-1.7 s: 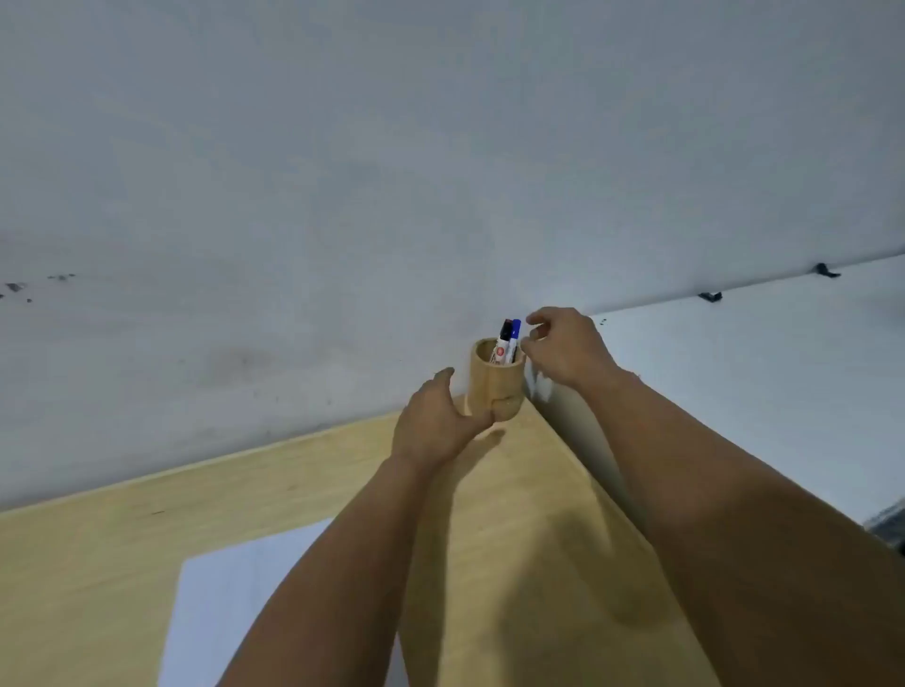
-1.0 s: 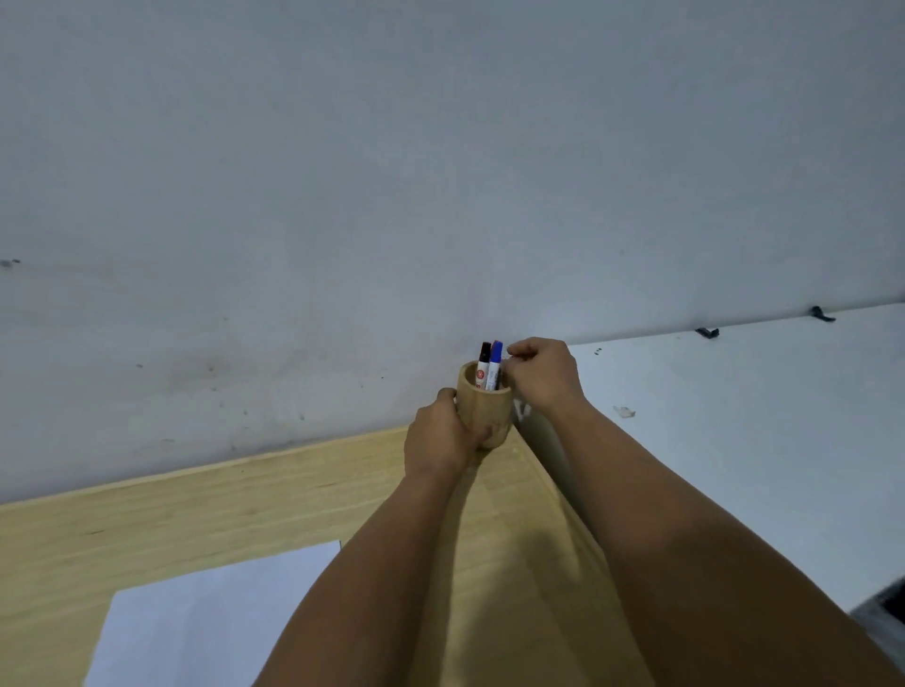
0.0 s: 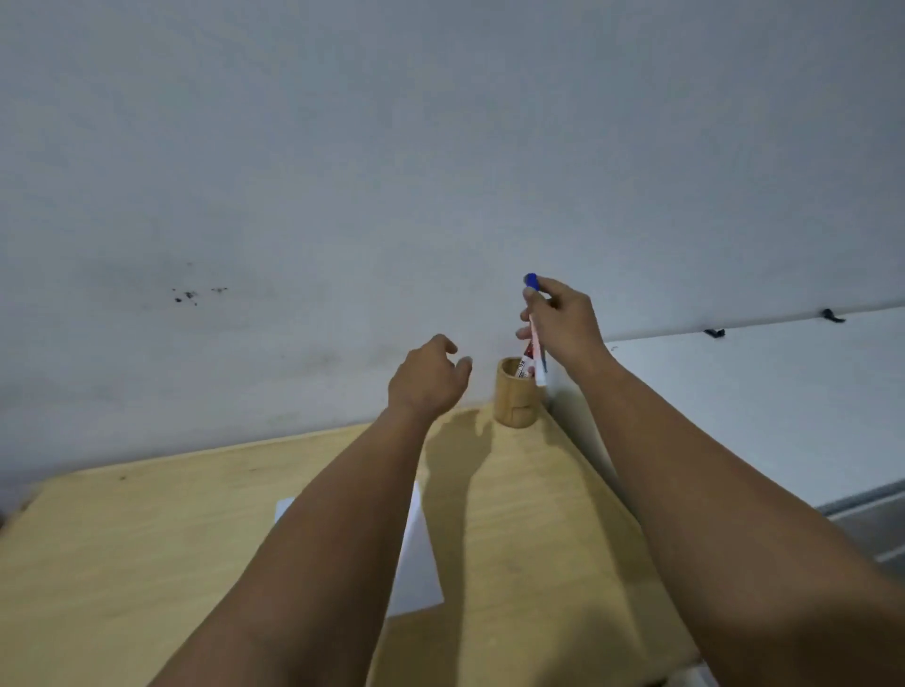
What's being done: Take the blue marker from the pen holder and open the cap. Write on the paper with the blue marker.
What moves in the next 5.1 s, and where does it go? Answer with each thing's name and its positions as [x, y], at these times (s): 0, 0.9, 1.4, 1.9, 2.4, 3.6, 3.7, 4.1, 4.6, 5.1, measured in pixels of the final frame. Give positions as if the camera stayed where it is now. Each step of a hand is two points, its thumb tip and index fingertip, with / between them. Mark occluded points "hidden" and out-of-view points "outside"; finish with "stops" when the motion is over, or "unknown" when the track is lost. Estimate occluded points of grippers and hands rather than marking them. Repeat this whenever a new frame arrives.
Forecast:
blue marker: [537, 337] [309, 503] [374, 459] [290, 548] [300, 566] [315, 505] [314, 504] [313, 504] [318, 492] [308, 447]
blue marker cap: [532, 283] [340, 435] [228, 524] [227, 527] [226, 530] [226, 530] [226, 530] [226, 530] [226, 530] [230, 521]
left hand: [468, 357]/[453, 352] [198, 461]/[193, 490] [230, 522]/[213, 527] [248, 581]/[237, 559] [271, 660]/[253, 555] [273, 665]/[253, 551] [271, 665]/[254, 551] [271, 665]/[253, 550] [239, 568]/[226, 530] [223, 512]/[234, 500]
right hand: [530, 293]/[525, 286] [300, 466]/[307, 461] [352, 449]/[351, 446] [273, 557]/[281, 520] [281, 576]/[288, 533] [288, 503]/[293, 523] [288, 508]/[292, 525] [284, 509]/[289, 527] [276, 478]/[295, 504] [313, 449]/[292, 449]

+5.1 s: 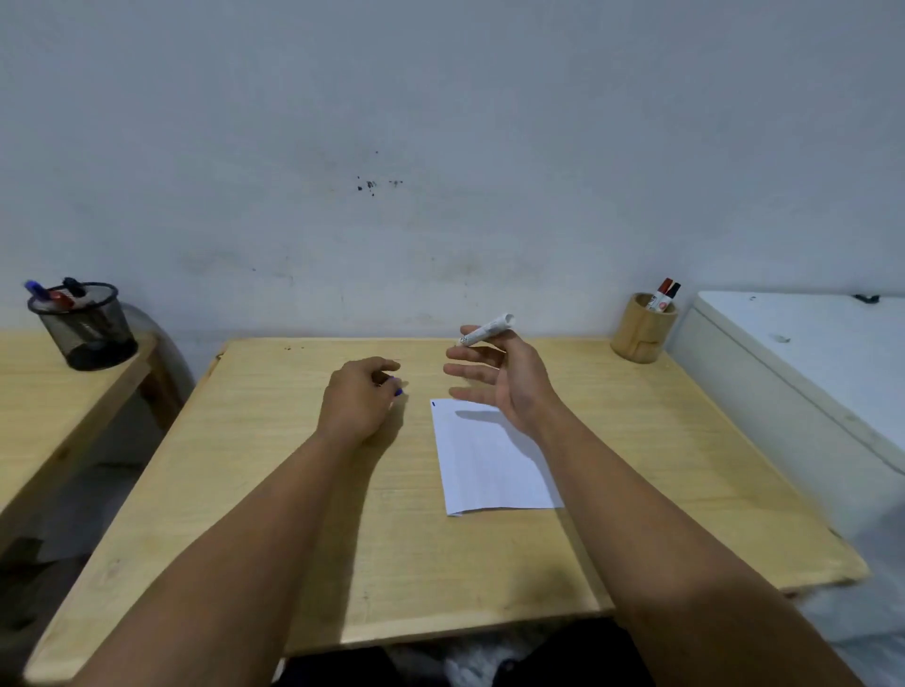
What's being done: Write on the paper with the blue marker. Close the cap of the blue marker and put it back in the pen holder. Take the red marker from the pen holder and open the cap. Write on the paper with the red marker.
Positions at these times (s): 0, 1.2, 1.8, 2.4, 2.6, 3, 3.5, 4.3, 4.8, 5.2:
blue marker: [485, 331] [577, 332] [672, 288] [675, 303] stops
blue marker cap: [397, 391] [558, 315] [686, 266] [682, 295] stops
red marker: [659, 295] [659, 295] [663, 282] [667, 268] [687, 223] [572, 358] [454, 410] [521, 316] [499, 372] [482, 378]
red marker cap: [666, 285] [666, 285] [675, 262] [684, 237] [716, 187] [542, 316] [411, 368] [399, 385] [393, 394] [393, 394]
left hand: [392, 382]/[398, 375] [544, 301]/[547, 305] [664, 336]/[630, 304] [660, 337]/[626, 299] [632, 306]/[601, 290] [517, 307]/[497, 341] [411, 344]/[410, 380] [398, 390]/[383, 387] [446, 452]/[421, 423] [457, 477]/[416, 422]
right hand: [483, 337]/[460, 336] [571, 340]/[563, 326] [672, 267]/[681, 264] [664, 245]/[680, 255] [697, 191]/[699, 202] [551, 331]/[536, 321] [420, 387]/[419, 385] [494, 339]/[490, 324] [462, 356]/[459, 374] [449, 377]/[457, 390]

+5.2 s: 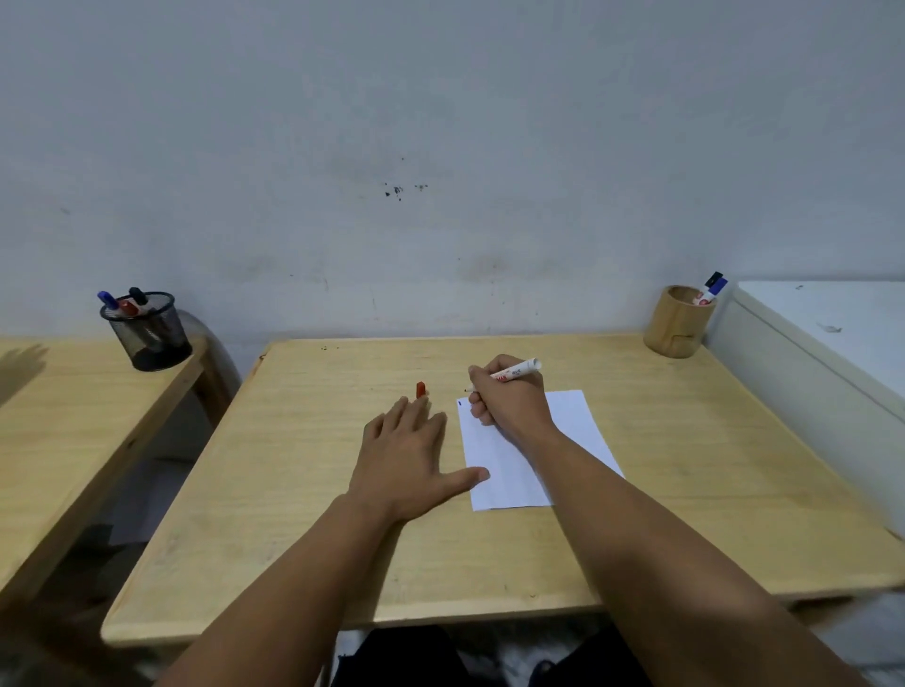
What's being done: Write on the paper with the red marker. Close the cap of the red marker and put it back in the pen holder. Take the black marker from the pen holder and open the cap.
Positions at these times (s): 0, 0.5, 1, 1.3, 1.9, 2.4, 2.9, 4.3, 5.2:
red marker: [508, 374] [507, 384] [504, 384] [500, 385] [516, 367] [542, 335] [542, 321] [698, 285] [701, 287]
red marker cap: [421, 390] [421, 390] [421, 390] [421, 390] [421, 390] [441, 350] [504, 293] [704, 271] [708, 276]
black marker cap: [714, 279] [714, 279] [714, 279] [714, 279] [714, 279] [714, 279] [714, 279] hidden [662, 226]
left hand: [483, 469]/[444, 418] [481, 497]/[436, 410] [481, 501]/[437, 409] [482, 501]/[438, 409] [428, 398]/[416, 361] [433, 344]/[438, 344] [495, 281]/[500, 287] [712, 327]/[676, 302] [630, 229]/[600, 241]
right hand: [475, 374]/[483, 386] [477, 385]/[484, 399] [475, 388]/[482, 405] [472, 391]/[482, 407] [473, 349]/[486, 377] [534, 313]/[513, 311] [534, 330]/[531, 313] [705, 267]/[704, 273] [667, 219]/[641, 221]

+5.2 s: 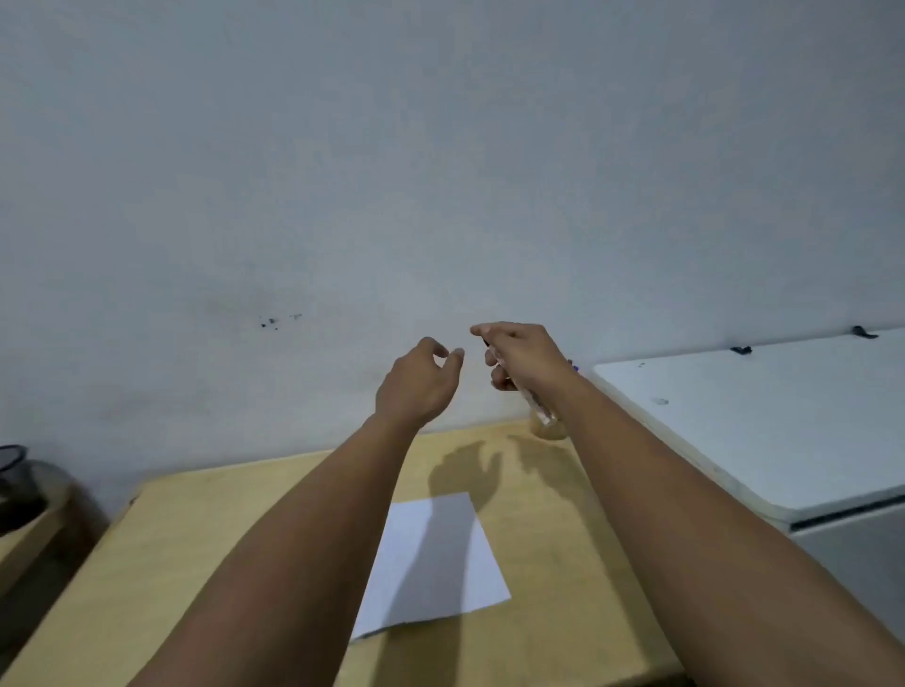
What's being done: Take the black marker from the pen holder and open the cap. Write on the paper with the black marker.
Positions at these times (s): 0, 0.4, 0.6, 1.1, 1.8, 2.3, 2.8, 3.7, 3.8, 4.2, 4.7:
black marker: [519, 387] [367, 474] [329, 485] [383, 469] [415, 463] [385, 492] [383, 501] [377, 501] [377, 500] [384, 487] [373, 478]
black marker cap: [486, 341] [361, 407] [287, 445] [292, 471] [297, 524] [297, 524] [297, 524] [297, 524] [297, 524] [297, 524] [297, 505]
left hand: [460, 347]/[445, 355] [323, 390]/[319, 445] [284, 408]/[274, 461] [286, 439]/[282, 479] [333, 560]/[310, 530] [356, 618]/[310, 536] [353, 644]/[310, 537] [352, 643]/[309, 536] [352, 643]/[309, 537] [315, 521]/[285, 502] [302, 512]/[313, 505]
right hand: [491, 335]/[473, 337] [324, 439]/[326, 434] [300, 468]/[299, 473] [377, 457]/[379, 452] [386, 451]/[382, 468] [355, 488]/[364, 511] [360, 505]/[368, 521] [354, 510]/[362, 530] [354, 511]/[360, 531] [341, 477]/[357, 497] [395, 458]/[374, 444]

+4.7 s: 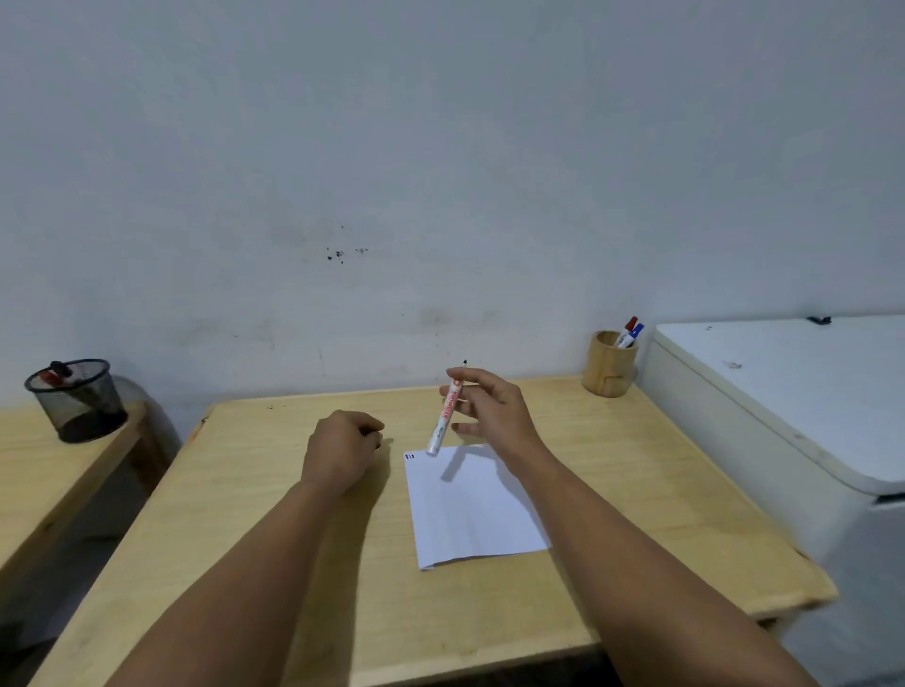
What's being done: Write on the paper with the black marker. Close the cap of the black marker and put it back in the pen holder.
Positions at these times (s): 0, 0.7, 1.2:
black marker: [447, 411] [445, 396] [516, 384]
black marker cap: [368, 431] [418, 375] [502, 368]
left hand: [371, 439]/[379, 434] [414, 363]/[419, 369] [476, 362]/[488, 348]
right hand: [465, 395]/[446, 379] [442, 406]/[439, 390] [511, 395]/[502, 377]

